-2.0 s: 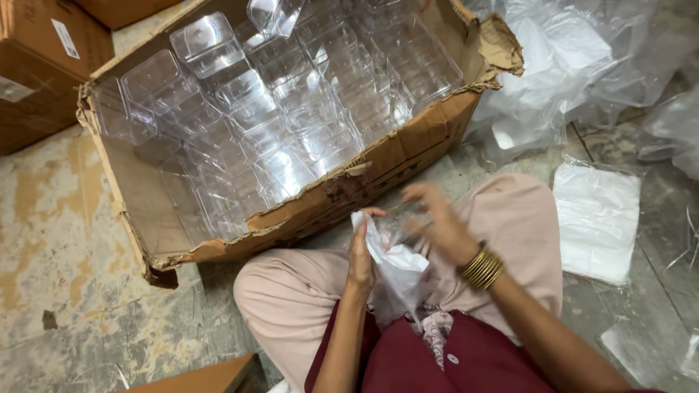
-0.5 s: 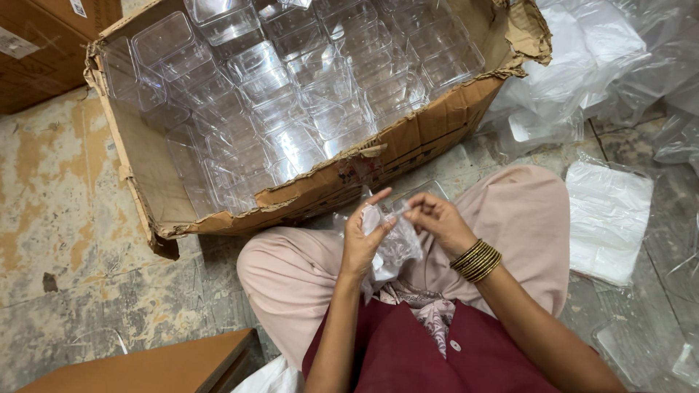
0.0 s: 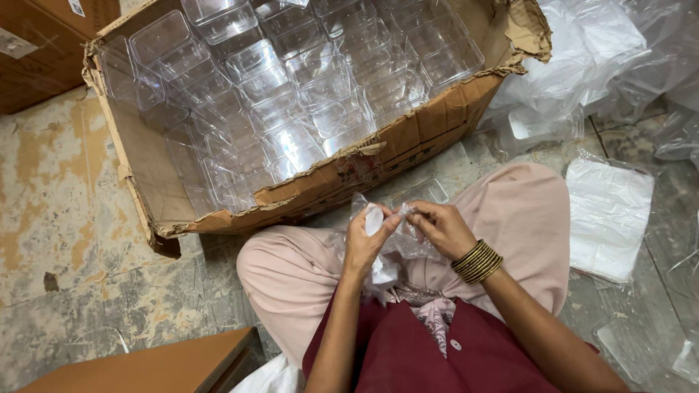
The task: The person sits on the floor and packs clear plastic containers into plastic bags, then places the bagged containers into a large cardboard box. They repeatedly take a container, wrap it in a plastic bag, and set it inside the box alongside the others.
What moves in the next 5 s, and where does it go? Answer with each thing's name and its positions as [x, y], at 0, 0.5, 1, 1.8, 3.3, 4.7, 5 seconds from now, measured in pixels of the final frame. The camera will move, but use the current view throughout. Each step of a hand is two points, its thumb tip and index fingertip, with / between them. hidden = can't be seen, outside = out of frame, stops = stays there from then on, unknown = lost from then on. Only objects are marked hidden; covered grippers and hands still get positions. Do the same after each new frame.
bunch of thin plastic bags: [379, 253] [369, 253] [365, 255] [372, 257] [381, 251] [363, 266] [329, 241]
clear plastic container: [421, 199] [412, 201] [398, 197] [400, 198] [398, 202] [444, 179] [649, 95]
thin translucent plastic bag: [400, 229] [388, 235] [378, 227] [388, 226] [395, 205] [441, 181] [650, 99]
left hand: [397, 219]/[390, 219] [369, 218]/[364, 220] [351, 210]/[360, 208] [383, 216]/[377, 217] [380, 188]/[380, 199] [359, 197]/[354, 215] [317, 186]/[315, 201]
right hand: [409, 217]/[399, 209] [428, 215]/[409, 182] [403, 217]/[407, 176] [398, 212]/[400, 213] [420, 192]/[409, 179] [496, 189]/[495, 179] [658, 135]/[669, 121]

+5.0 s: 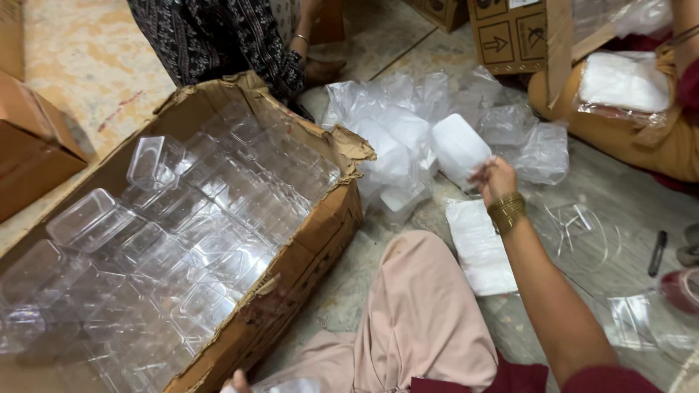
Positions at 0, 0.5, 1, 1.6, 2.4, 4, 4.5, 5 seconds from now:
bunch of thin plastic bags: [282, 386] [272, 381] [272, 363] [257, 361] [249, 360] [260, 364] stops
clear plastic container: hidden hidden hidden hidden [285, 326] [334, 309] stops
clear plastic container: [154, 163] [154, 163] [154, 163] [169, 159] [198, 208] stops
left hand: [247, 334]/[252, 350] [230, 371]/[226, 366] [243, 350]/[213, 343] [247, 345]/[219, 341] [240, 338]/[211, 335] [250, 352]/[216, 356] stops
right hand: [483, 170]/[482, 160] [431, 137]/[452, 115] [230, 227]/[215, 198] [195, 163]/[166, 125] [324, 328]/[292, 300] unknown

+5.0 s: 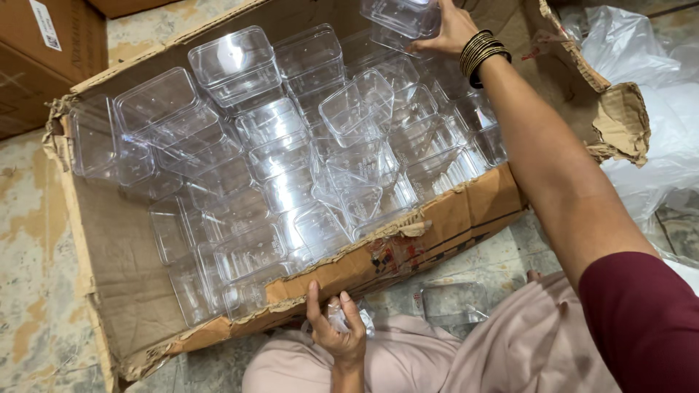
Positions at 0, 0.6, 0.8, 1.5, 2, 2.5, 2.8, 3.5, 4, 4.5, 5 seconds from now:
bunch of thin plastic bags: [349, 319] [344, 305] [351, 313] [411, 333] [406, 329] [412, 317] [424, 315] [426, 306] [409, 320] outside outside
clear plastic container: [356, 108] [356, 108] [356, 108] [356, 108] [356, 108] [356, 108] [356, 108] [350, 108] [525, 329] [541, 391] [533, 347]
stack of clear plastic containers: hidden outside [553, 82] [455, 294] [449, 288] [451, 289] [454, 292] [466, 294] [461, 308] stops
left hand: [341, 295]/[310, 285] [344, 283]/[314, 269] [352, 288]/[327, 276] [417, 309]/[406, 270] [418, 312]/[411, 310] [414, 293]/[412, 270] [435, 290]/[432, 276] [428, 280]/[425, 259] [401, 291]/[408, 285] outside/[473, 388] [463, 391]/outside

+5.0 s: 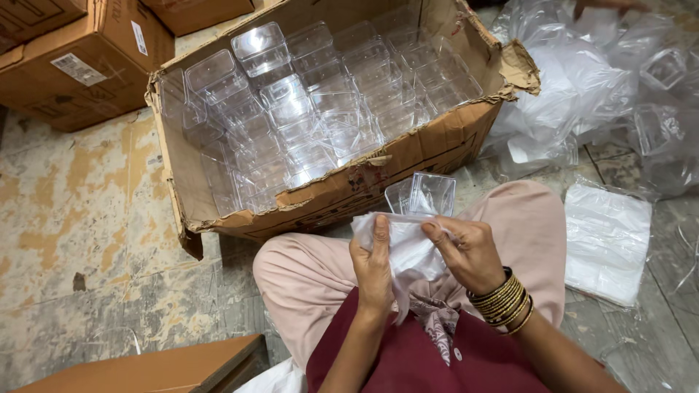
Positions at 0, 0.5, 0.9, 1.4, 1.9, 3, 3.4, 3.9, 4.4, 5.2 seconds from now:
bunch of thin plastic bags: [402, 251] [404, 260] [405, 262] [406, 267] [406, 269] [389, 241] [396, 240] [404, 255] [403, 247] [380, 247]
clear plastic container: [433, 195] [433, 195] [433, 195] [433, 195] [433, 195] [426, 209] [422, 213] [498, 186] hidden hidden
thin translucent plastic bag: hidden hidden hidden [417, 249] [417, 253] [415, 220] [420, 216] [494, 189] hidden hidden
left hand: [383, 219]/[395, 229] [396, 221]/[397, 218] [400, 223]/[399, 221] [406, 223]/[402, 226] [406, 224]/[401, 226] [400, 221]/[401, 202] [404, 194]/[399, 194] [397, 208]/[403, 221] [392, 215]/[395, 215] [370, 218]/[368, 221]
right hand: [423, 225]/[420, 225] [420, 230]/[426, 237] [430, 223]/[433, 235] [426, 227]/[429, 233] [420, 234]/[423, 230] [459, 201]/[441, 180] [443, 211]/[432, 192] [559, 175]/[557, 178] [548, 110]/[555, 97] [410, 232]/[424, 187]

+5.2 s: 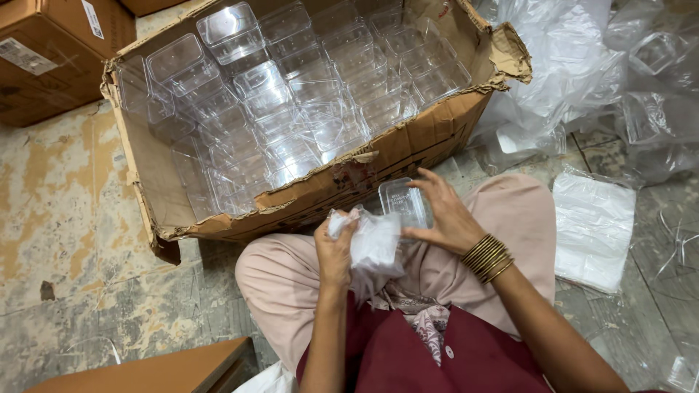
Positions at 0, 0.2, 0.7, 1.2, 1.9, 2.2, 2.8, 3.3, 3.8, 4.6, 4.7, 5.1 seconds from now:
bunch of thin plastic bags: [369, 247] [371, 244] [379, 242] [395, 272] [377, 238] [379, 240] [384, 277] [375, 268] [399, 250] [398, 253] stops
clear plastic container: hidden hidden [402, 202] [415, 200] [407, 205] [405, 204] [403, 229] [640, 57] hidden hidden hidden hidden
thin translucent plastic bag: hidden hidden hidden [408, 246] [402, 221] [402, 209] [396, 231] [639, 60] hidden hidden hidden hidden
left hand: [357, 217]/[356, 219] [359, 220]/[357, 224] [369, 217]/[364, 223] [382, 231]/[385, 236] [380, 207]/[382, 199] [383, 193]/[378, 203] [389, 215]/[394, 220] [364, 220]/[371, 230] [394, 215]/[391, 221] [392, 218]/[393, 218] [393, 219]/[393, 219] [387, 224]/[387, 226]
right hand: [399, 230]/[413, 182] [398, 243]/[410, 195] [404, 222]/[392, 185] [422, 220]/[414, 224] [437, 204]/[424, 181] [429, 211]/[418, 193] [448, 213]/[448, 214] [631, 80]/[637, 76] [434, 204]/[428, 190] [411, 222]/[413, 224] [413, 222]/[412, 224] [421, 219]/[417, 225]

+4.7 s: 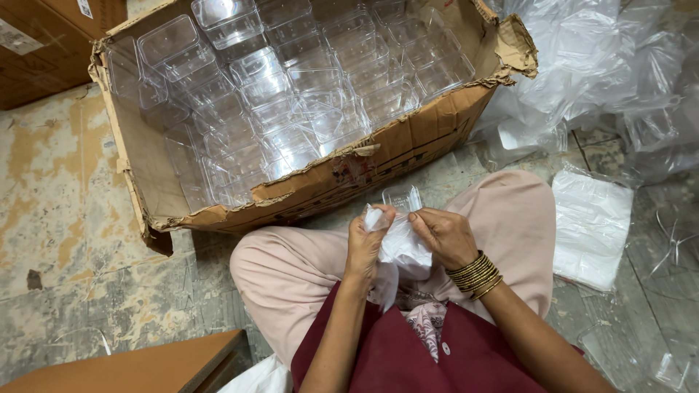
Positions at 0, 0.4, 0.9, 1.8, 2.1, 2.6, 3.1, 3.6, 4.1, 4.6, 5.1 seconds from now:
bunch of thin plastic bags: [395, 249] [396, 254] [365, 243] [378, 248] [382, 253] [374, 274] [385, 258] [391, 285] [386, 254] [366, 256] [373, 279]
stack of clear plastic containers: [401, 203] [401, 203] [402, 207] [416, 202] [416, 202] [416, 202] [416, 202] [416, 202] [416, 202] [389, 214] [370, 221]
thin translucent plastic bag: hidden hidden hidden hidden hidden hidden [397, 246] [400, 269] [407, 235] [384, 217] [363, 224]
left hand: [392, 214]/[393, 214] [386, 219]/[385, 221] [343, 219]/[347, 217] [366, 214]/[364, 228] [378, 220]/[373, 226] [372, 233]/[377, 248] [389, 228]/[382, 233] [390, 244]/[389, 251] [384, 229]/[387, 214] [371, 210]/[372, 205] [371, 214]/[372, 206]
right hand: [412, 217]/[412, 219] [421, 214]/[416, 220] [401, 234]/[407, 197] [392, 223]/[391, 218] [393, 226]/[392, 224] [435, 215]/[427, 221] [409, 234]/[409, 235] [427, 255]/[415, 259] [446, 217]/[446, 186] [417, 210]/[399, 196] [409, 215]/[405, 213]

